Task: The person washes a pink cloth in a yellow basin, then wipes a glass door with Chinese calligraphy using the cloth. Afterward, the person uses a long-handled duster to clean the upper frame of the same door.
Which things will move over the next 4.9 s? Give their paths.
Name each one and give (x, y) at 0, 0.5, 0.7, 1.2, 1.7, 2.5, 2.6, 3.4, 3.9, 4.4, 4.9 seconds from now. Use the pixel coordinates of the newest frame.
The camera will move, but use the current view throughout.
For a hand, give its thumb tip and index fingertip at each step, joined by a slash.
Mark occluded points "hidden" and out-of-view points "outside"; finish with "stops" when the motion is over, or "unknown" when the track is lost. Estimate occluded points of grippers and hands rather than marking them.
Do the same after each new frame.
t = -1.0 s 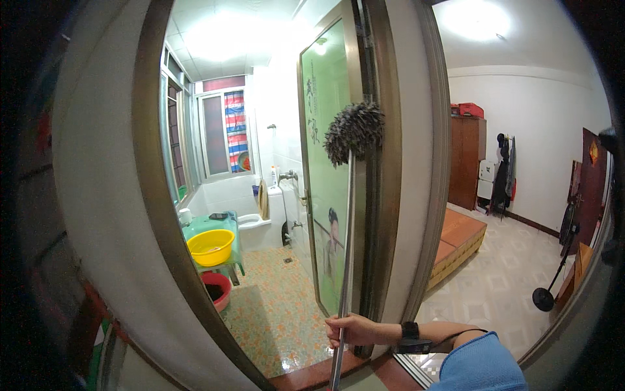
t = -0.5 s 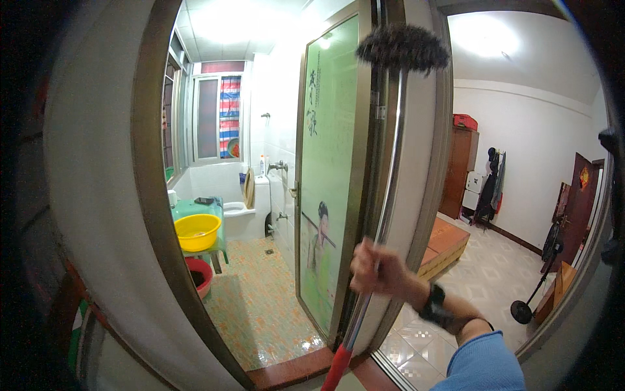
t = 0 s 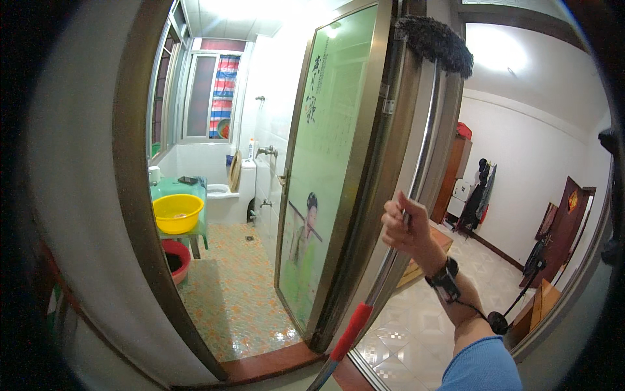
long-handled grey duster: (417, 181) (419, 209) (421, 213) (431, 223) (429, 227) (401, 224) (385, 218) (334, 193) (333, 188) (322, 161) (328, 197)
left hand: outside outside outside outside outside outside outside outside outside (281, 390)/(276, 390) outside
right hand: (403, 190)/(404, 218) (382, 263)/(380, 287) (375, 273)/(372, 297) (368, 291)/(366, 312) (362, 303)/(360, 320) (334, 322)/(339, 339) (327, 314)/(331, 332) (325, 225)/(320, 248) (329, 226)/(326, 252) (325, 152)/(320, 175) (309, 265)/(314, 286)

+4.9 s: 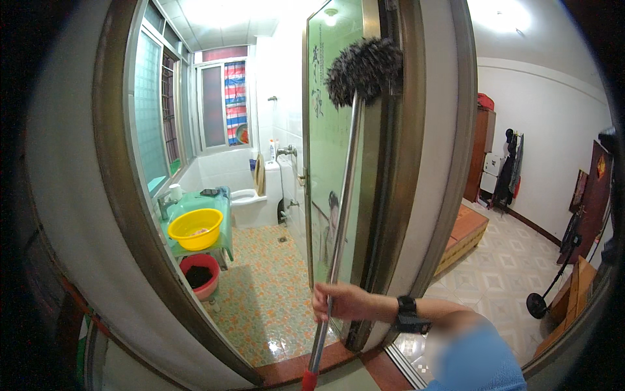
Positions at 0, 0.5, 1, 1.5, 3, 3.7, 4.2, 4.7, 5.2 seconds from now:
long-handled grey duster: (347, 195) (363, 227) (367, 239) (363, 239) (316, 156) (334, 184) (341, 179) (336, 172) (345, 229)
left hand: outside outside outside outside (300, 386)/outside outside outside outside outside
right hand: (321, 282)/(328, 303) (331, 343)/(338, 353) (337, 352)/(342, 360) (337, 351)/(339, 357) (303, 154)/(306, 174) (310, 294)/(313, 284) (324, 253)/(329, 245) (321, 218)/(325, 214) (318, 340)/(320, 336)

